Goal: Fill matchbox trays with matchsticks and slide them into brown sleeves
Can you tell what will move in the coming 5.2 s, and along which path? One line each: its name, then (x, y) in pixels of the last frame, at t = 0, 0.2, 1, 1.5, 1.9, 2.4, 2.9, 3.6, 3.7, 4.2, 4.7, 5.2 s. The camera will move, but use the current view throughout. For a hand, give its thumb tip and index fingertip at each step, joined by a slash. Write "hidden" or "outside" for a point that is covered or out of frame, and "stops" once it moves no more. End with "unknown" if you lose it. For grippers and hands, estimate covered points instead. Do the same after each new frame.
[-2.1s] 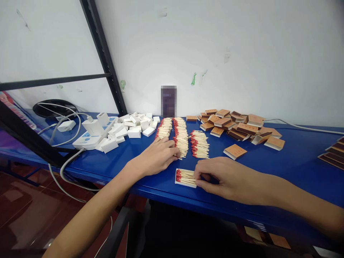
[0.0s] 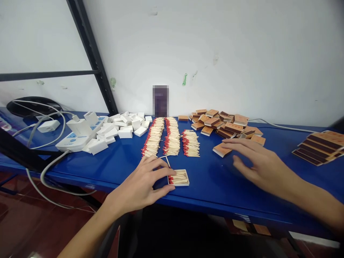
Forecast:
brown matchbox sleeve: (222, 150) (222, 149) (198, 180) (196, 179) (195, 180) (195, 182) (194, 180) (189, 181) (184, 182) (186, 182) (185, 180) (221, 181)
left hand: (173, 187)/(177, 176) (172, 187)/(178, 179) (174, 188)/(177, 170) (174, 188)/(175, 173) (170, 186)/(184, 180) (171, 187)/(182, 175) (173, 187)/(180, 172) (172, 189)/(183, 172) (173, 189)/(181, 167) (176, 191)/(179, 181) (174, 188)/(176, 183) (169, 175)/(172, 163)
right hand: (230, 158)/(217, 149) (239, 157)/(224, 146) (198, 188)/(194, 177) (195, 186)/(193, 176) (195, 187)/(193, 177) (194, 187)/(193, 177) (195, 185)/(193, 176) (188, 190)/(187, 179) (184, 191)/(183, 180) (185, 190)/(184, 180) (185, 187)/(183, 179) (223, 186)/(215, 182)

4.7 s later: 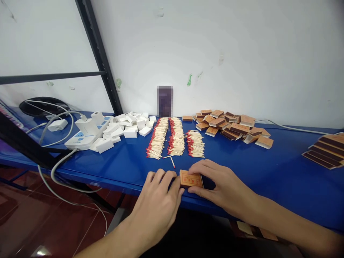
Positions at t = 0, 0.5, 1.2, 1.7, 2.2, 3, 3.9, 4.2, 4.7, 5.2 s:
brown matchbox sleeve: (191, 179) (227, 181) (307, 160) (312, 161) (317, 162) stops
white matchbox tray: hidden hidden hidden hidden hidden hidden (165, 165) (177, 177) stops
brown matchbox sleeve: hidden hidden hidden hidden hidden (237, 125) (232, 157) stops
red-tipped matchstick: (173, 163) (173, 163) (177, 167) (173, 159) (177, 160) (177, 160) (177, 160) (176, 161) (184, 165) (184, 163)
red-tipped matchstick: (167, 157) (167, 157) (167, 157) (172, 157) (176, 158) (176, 158) (176, 158) (176, 161) (186, 165) (185, 164)
left hand: (180, 187)/(181, 183) (174, 174)/(177, 162) (173, 173)/(176, 172) (170, 160)/(169, 161) (163, 148)/(163, 146) (145, 133)/(144, 130) (159, 159)/(164, 161) (174, 166)/(175, 172) (153, 156)/(156, 157) (154, 153)/(154, 157)
right hand: (191, 187)/(188, 178) (229, 187)/(221, 182) (307, 164)/(307, 166) (284, 165)/(277, 162) (223, 150)/(217, 151) (233, 128)/(226, 125) (185, 165)/(182, 162) (184, 160)/(185, 164) (191, 163)/(191, 167) (190, 163)/(191, 166)

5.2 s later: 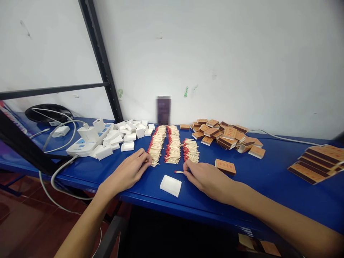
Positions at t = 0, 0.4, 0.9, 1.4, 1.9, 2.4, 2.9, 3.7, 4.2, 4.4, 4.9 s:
red-tipped matchstick: (180, 172) (177, 171) (170, 185) hidden hidden hidden hidden hidden hidden hidden hidden
red-tipped matchstick: (181, 173) (181, 173) (180, 172) (170, 185) hidden hidden hidden hidden hidden hidden hidden
red-tipped matchstick: hidden hidden hidden hidden (152, 163) (158, 170) (158, 171) (170, 179) hidden hidden hidden
red-tipped matchstick: hidden hidden hidden hidden hidden hidden hidden hidden (149, 173) (149, 172) (156, 166)
left hand: (151, 162)/(151, 166) (150, 161)/(150, 164) (157, 171)/(160, 170) (149, 165)/(150, 167) (153, 164)/(152, 167) (164, 173)/(165, 174) (157, 173)/(154, 176) (167, 179)/(168, 181) (146, 172)/(145, 177) (148, 170)/(147, 173) (160, 169)/(163, 167)
right hand: (185, 172)/(187, 174) (183, 174)/(183, 176) (187, 172)/(188, 174) (177, 181)/(180, 186) (176, 195)/(175, 184) (201, 166)/(200, 168) (201, 165)/(201, 169) (198, 165)/(198, 169) (197, 169)/(199, 174) (195, 166)/(198, 172) (191, 167)/(193, 172)

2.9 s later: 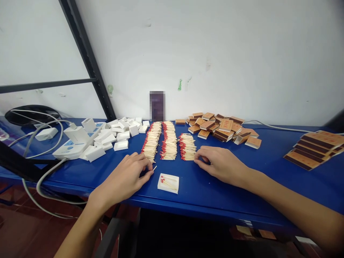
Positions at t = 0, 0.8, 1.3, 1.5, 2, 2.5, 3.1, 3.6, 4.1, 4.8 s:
red-tipped matchstick: (154, 169) (166, 177) hidden hidden hidden hidden hidden hidden hidden hidden
red-tipped matchstick: hidden hidden (145, 171) (145, 171) (152, 164) (151, 164) (165, 177) hidden hidden hidden
red-tipped matchstick: hidden hidden hidden hidden hidden hidden hidden (188, 162) (188, 164) (179, 169)
left hand: (153, 171)/(150, 174) (163, 177)/(165, 178) (141, 171)/(141, 176) (143, 169)/(143, 172) (155, 167)/(159, 164) (148, 162)/(148, 165) (162, 176)/(164, 175) (146, 164)/(145, 167) (147, 167)/(144, 172) (164, 194)/(163, 178)
right hand: (198, 159)/(199, 164) (196, 160)/(195, 164) (195, 164)/(197, 169) (193, 161)/(195, 167) (188, 162)/(190, 167) (188, 160)/(192, 165) (194, 159)/(195, 164) (193, 160)/(196, 167) (193, 161)/(195, 166) (185, 169)/(188, 174)

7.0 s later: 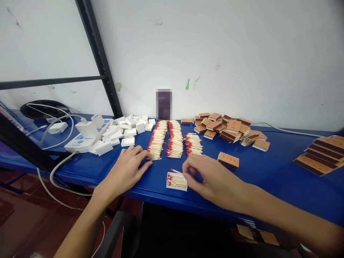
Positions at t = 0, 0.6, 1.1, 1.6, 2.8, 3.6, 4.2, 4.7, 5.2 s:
red-tipped matchstick: hidden hidden (153, 161) (155, 163) (176, 179) hidden hidden hidden hidden
red-tipped matchstick: hidden hidden hidden (187, 164) (180, 178) hidden hidden hidden hidden
left hand: (152, 161)/(152, 161) (167, 171)/(168, 172) (151, 159)/(151, 162) (152, 160)/(151, 165) (174, 182)/(172, 182) (153, 161)/(150, 166) (157, 158)/(158, 162) (151, 157)/(151, 159) (155, 160)/(154, 163)
right hand: (187, 172)/(190, 177) (199, 158)/(201, 163) (198, 157)/(197, 161) (193, 163)/(197, 170) (185, 181)/(185, 180) (199, 157)/(200, 161) (199, 157)/(202, 163) (199, 159)/(203, 166) (191, 165)/(194, 172)

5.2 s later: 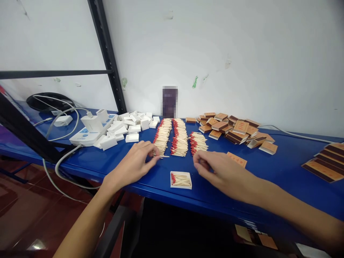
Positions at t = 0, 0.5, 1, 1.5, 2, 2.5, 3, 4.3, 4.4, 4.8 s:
red-tipped matchstick: (163, 156) (157, 162) (176, 167) hidden hidden hidden hidden hidden hidden hidden
red-tipped matchstick: hidden hidden hidden hidden (197, 159) (195, 160) (184, 169) hidden hidden hidden
red-tipped matchstick: hidden hidden hidden hidden (159, 156) (180, 175) hidden hidden hidden hidden
red-tipped matchstick: hidden hidden hidden hidden hidden hidden (157, 156) (178, 173) hidden hidden
red-tipped matchstick: hidden hidden hidden hidden hidden hidden hidden (198, 156) (197, 158) (182, 172)
left hand: (159, 157)/(158, 160) (159, 163)/(158, 162) (174, 167)/(171, 170) (156, 153)/(157, 155) (156, 154)/(155, 157) (179, 172)/(179, 174) (138, 139)/(152, 150) (172, 165)/(170, 169) (164, 157)/(163, 160) (155, 154)/(155, 155)
right hand: (196, 164)/(199, 171) (203, 157)/(206, 163) (194, 162)/(199, 168) (201, 157)/(199, 159) (204, 160)/(204, 164) (201, 159)/(204, 164) (191, 170)/(193, 175) (204, 156)/(203, 159) (204, 158)/(204, 161) (193, 171)/(196, 175)

